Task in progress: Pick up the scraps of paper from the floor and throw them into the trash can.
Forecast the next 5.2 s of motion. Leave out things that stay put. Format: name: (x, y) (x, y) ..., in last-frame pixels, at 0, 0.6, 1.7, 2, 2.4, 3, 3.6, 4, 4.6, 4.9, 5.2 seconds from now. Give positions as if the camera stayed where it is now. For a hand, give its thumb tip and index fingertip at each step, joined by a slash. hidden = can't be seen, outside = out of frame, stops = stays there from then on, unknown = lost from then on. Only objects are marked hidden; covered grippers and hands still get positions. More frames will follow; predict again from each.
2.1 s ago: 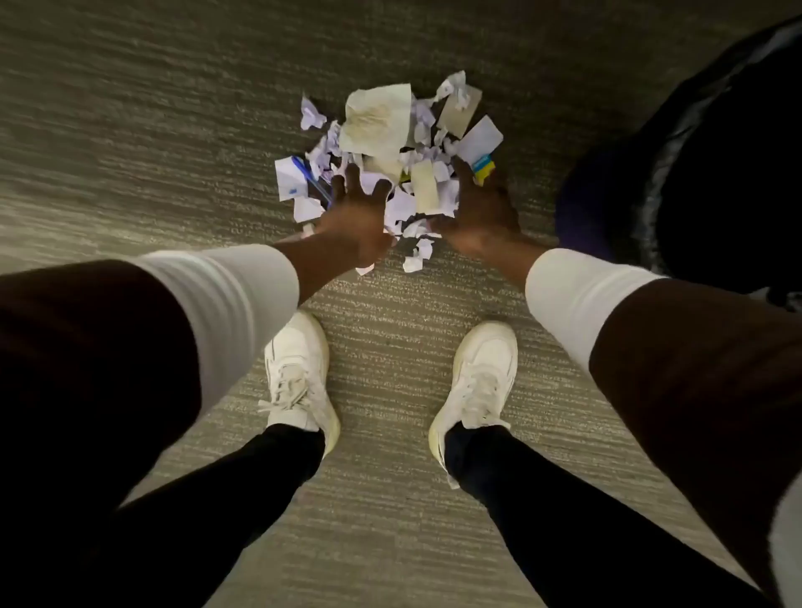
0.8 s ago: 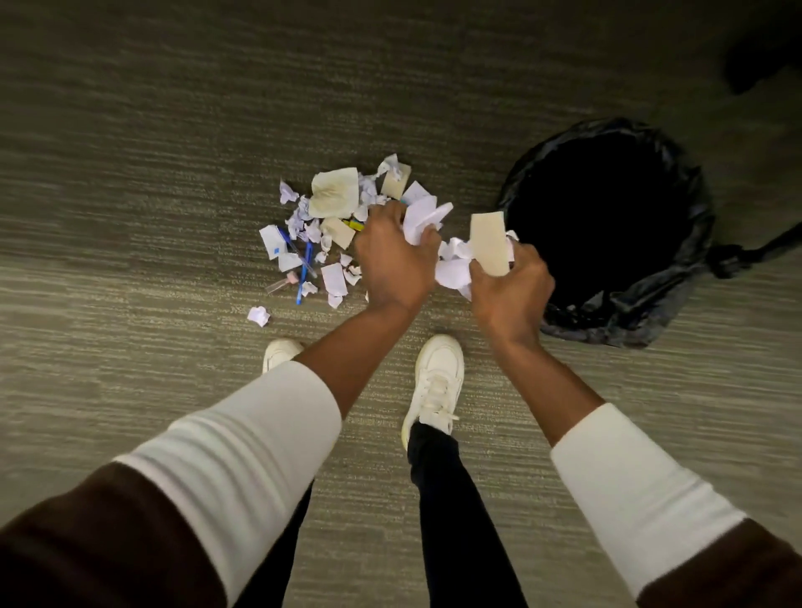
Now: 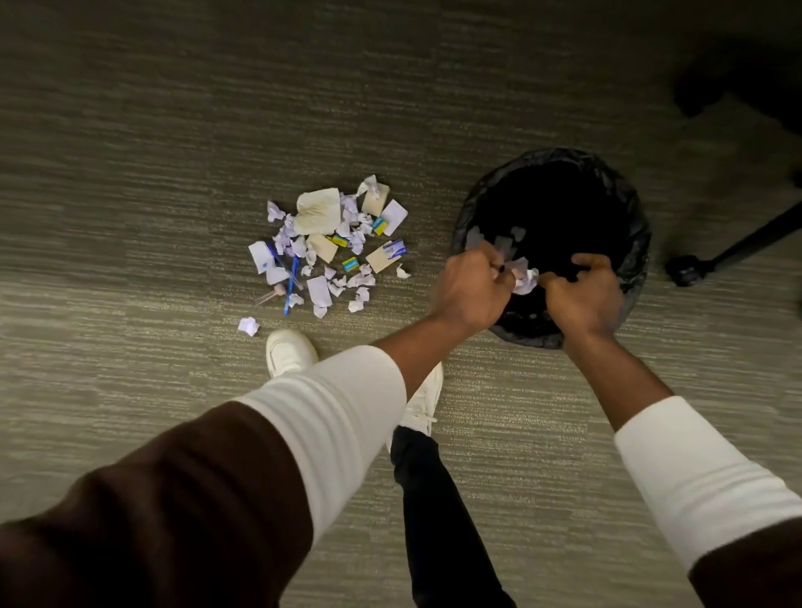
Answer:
large cream paper sheet: (318, 211) (318, 211) (318, 211) (318, 211) (318, 211) (318, 211) (318, 211) (318, 211) (329, 221) (339, 247) (332, 255)
beige card scrap: (375, 199) (375, 199) (375, 199) (375, 199) (375, 199) (375, 199) (375, 199) (375, 199) (376, 200) (360, 218) (342, 237)
left hand: (510, 272)/(498, 266) (317, 308)/(310, 310) (310, 296)/(326, 278) (315, 300)/(324, 298) (345, 297)/(351, 294) (487, 261)/(485, 246) (385, 258)/(386, 247) (329, 256)/(309, 225) (322, 251)/(323, 216) (313, 246)/(324, 230) (301, 265)/(309, 247)
right hand: (542, 273)/(574, 260) (334, 295)/(364, 272) (352, 297)/(348, 268) (358, 297)/(351, 280) (375, 296)/(380, 284) (519, 269)/(540, 256) (420, 257)/(425, 241) (354, 258)/(368, 213) (339, 245)/(336, 205) (351, 253)/(346, 238) (351, 250)/(349, 241)

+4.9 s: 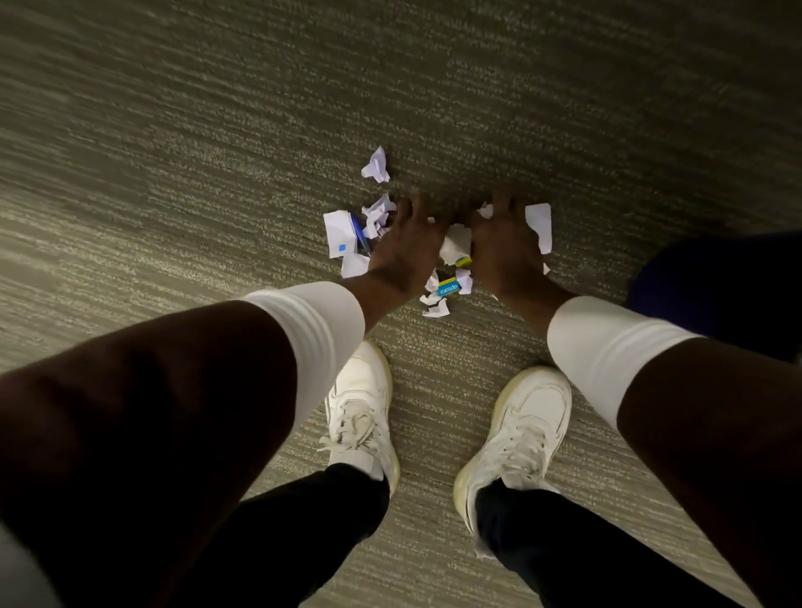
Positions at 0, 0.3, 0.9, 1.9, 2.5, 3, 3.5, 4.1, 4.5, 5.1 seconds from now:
large cream paper sheet: (455, 242) (446, 253) (610, 301) outside stops
flat white paper slip: (539, 227) (539, 227) (539, 227) (539, 227) (539, 227) (539, 227) (517, 266) (590, 350) (669, 442) outside
blue and yellow eraser: (447, 287) (447, 287) (447, 287) (447, 287) (447, 287) (448, 293) (448, 298) (467, 309) (657, 346) outside
blue and yellow eraser: (464, 262) (464, 262) (464, 262) (464, 262) (464, 262) hidden hidden (553, 361) outside hidden
beige card scrap: (507, 207) (476, 232) hidden (516, 279) stops
left hand: (427, 237)/(446, 214) (408, 267)/(424, 239) (645, 366)/(630, 311) outside (453, 340)/(448, 308) (446, 306)/(459, 263) (429, 307)/(446, 273) (464, 338)/(469, 301) (747, 431)/(746, 368) outside
right hand: (478, 259)/(475, 233) (492, 259)/(490, 242) (681, 410)/(694, 380) outside (496, 359)/(514, 260) (462, 310)/(457, 237) (476, 306)/(459, 293) (531, 360)/(524, 346) outside outside

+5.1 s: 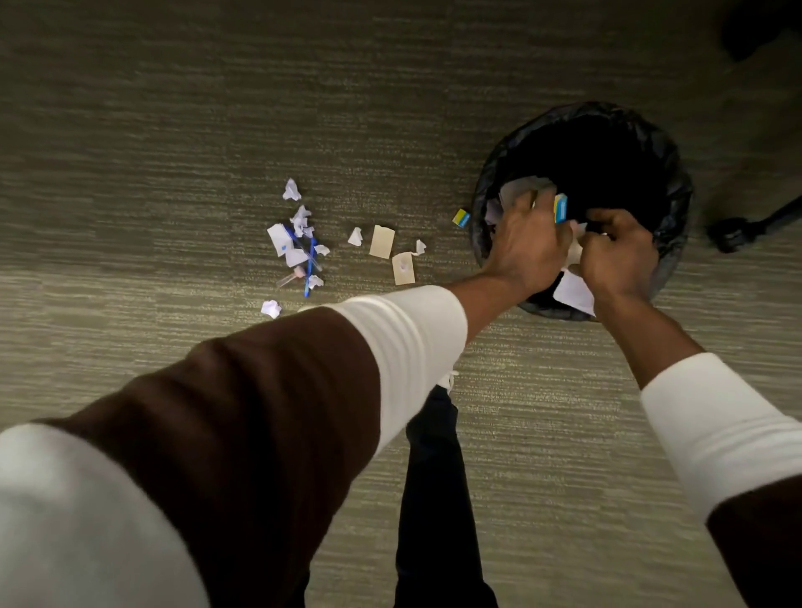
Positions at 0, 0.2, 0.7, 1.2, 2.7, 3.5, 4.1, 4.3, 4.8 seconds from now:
flat white paper slip: (574, 292) (566, 281) (547, 254) stops
blue and yellow eraser: (560, 208) (550, 207) (527, 205) (527, 205) (527, 205) (527, 205) (527, 205) (527, 205) hidden
beige card scrap: (382, 242) (382, 242) (382, 242) (382, 242) (377, 251) (467, 216) hidden hidden hidden
beige card scrap: (403, 268) (403, 268) (403, 268) (403, 268) (402, 289) (470, 287) hidden hidden hidden
left hand: (567, 224)/(549, 196) (540, 242)/(536, 225) (373, 255)/(371, 257) (393, 254)/(360, 219) (378, 263)/(367, 250) (463, 228)/(449, 242) (464, 259)/(465, 266) (397, 281)/(395, 288) (317, 270)/(304, 262)
right hand: (588, 236)/(588, 215) (581, 239)/(567, 227) (418, 284)/(421, 272) (418, 233)/(447, 205) (402, 286)/(408, 275) (473, 274)/(491, 261) (541, 248)/(540, 241) (453, 257)/(450, 253) (378, 278)/(385, 247)

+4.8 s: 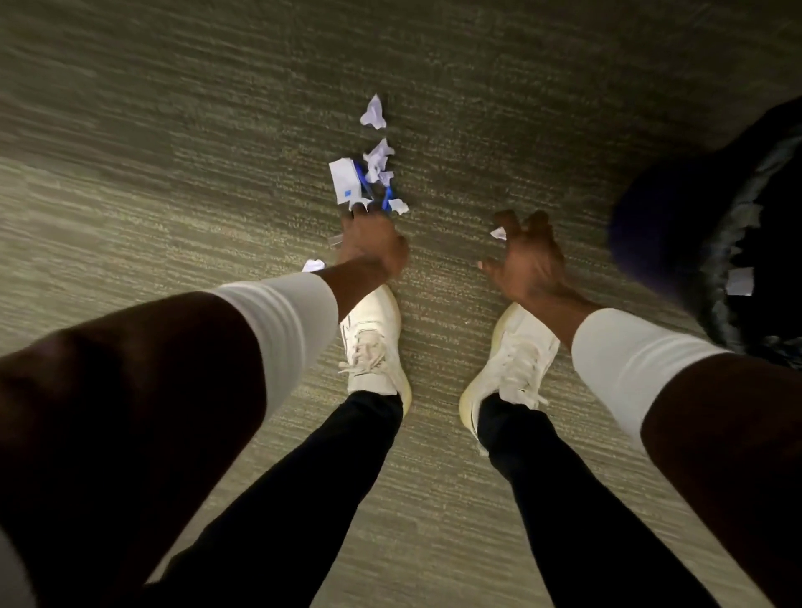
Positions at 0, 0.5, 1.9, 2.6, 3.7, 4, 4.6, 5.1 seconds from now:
white paper slip with blue mark: (345, 181) (350, 175) (322, 261) (459, 224) hidden hidden hidden hidden
small white paper ball: (313, 266) hidden (329, 276) (468, 262) hidden hidden hidden hidden
left hand: (396, 237)/(377, 221) (368, 202)/(334, 164) (337, 272)/(324, 265) (453, 239)/(441, 236) outside (684, 247)/(680, 245) (386, 271)/(382, 243) (375, 258)/(387, 241)
right hand: (478, 264)/(496, 222) (491, 234)/(491, 225) (422, 213)/(431, 207) (527, 266)/(538, 252) outside outside/(785, 254) (409, 206)/(432, 149) (374, 179)/(357, 140)

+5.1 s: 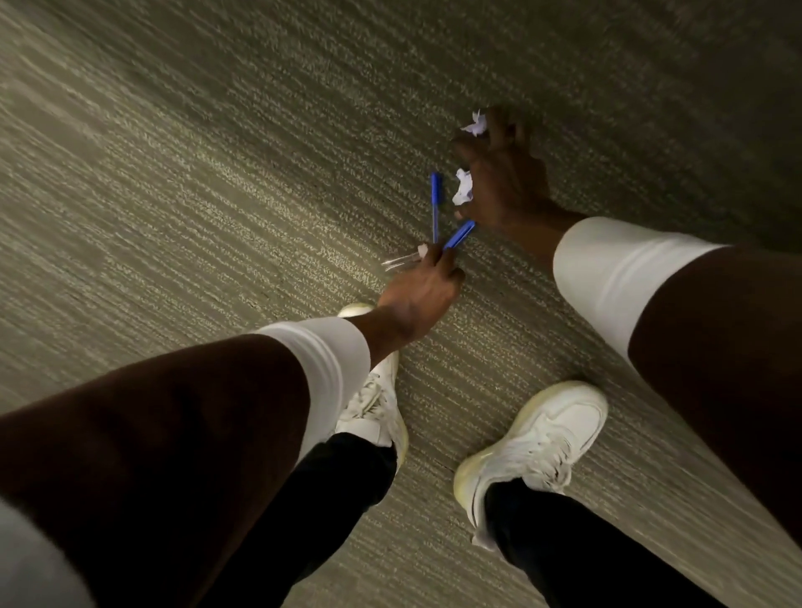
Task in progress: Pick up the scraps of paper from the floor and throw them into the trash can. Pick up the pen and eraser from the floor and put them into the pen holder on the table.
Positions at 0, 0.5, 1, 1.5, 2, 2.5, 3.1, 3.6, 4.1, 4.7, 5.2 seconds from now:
two blue pens: (445, 232) (445, 232) (445, 232) (445, 232) (445, 232) (445, 232) (445, 232) (439, 241) (459, 236) (553, 312) hidden
clear tube with pink cap: (407, 258) (407, 258) (407, 258) (407, 258) (407, 258) (407, 258) (412, 254) (417, 250) (408, 248) (460, 282) hidden
pointed crumpled white paper: (476, 124) (482, 193) (563, 302) (791, 461) outside hidden hidden hidden hidden hidden hidden
left hand: (429, 288)/(448, 273) (437, 301)/(460, 288) (480, 350)/(497, 339) (748, 433)/(757, 419) outside outside (476, 301)/(470, 299) (411, 262)/(395, 245) (401, 264)/(393, 250) (463, 317)/(438, 316) unknown
right hand: (465, 202)/(463, 152) (490, 197)/(483, 176) (567, 316)/(557, 304) (782, 488)/(800, 461) outside outside (555, 326)/(580, 354) (421, 219)/(458, 245) (457, 235)/(467, 236) (528, 313)/(540, 334) unknown

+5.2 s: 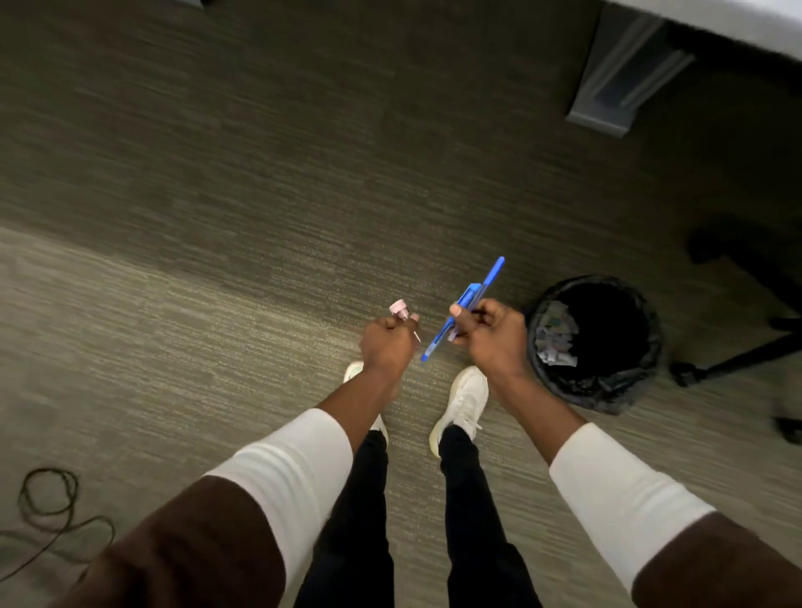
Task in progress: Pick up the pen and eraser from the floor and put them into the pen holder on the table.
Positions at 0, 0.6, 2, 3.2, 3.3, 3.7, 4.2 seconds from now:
two blue pens: (464, 307) (624, 216) outside outside outside outside outside
clear tube with pink cap: (403, 317) (475, 221) outside outside outside outside outside
left hand: (416, 318)/(413, 331) (490, 225)/(503, 237) outside outside outside outside outside
right hand: (453, 310)/(458, 320) (591, 217)/(585, 225) outside outside outside outside outside

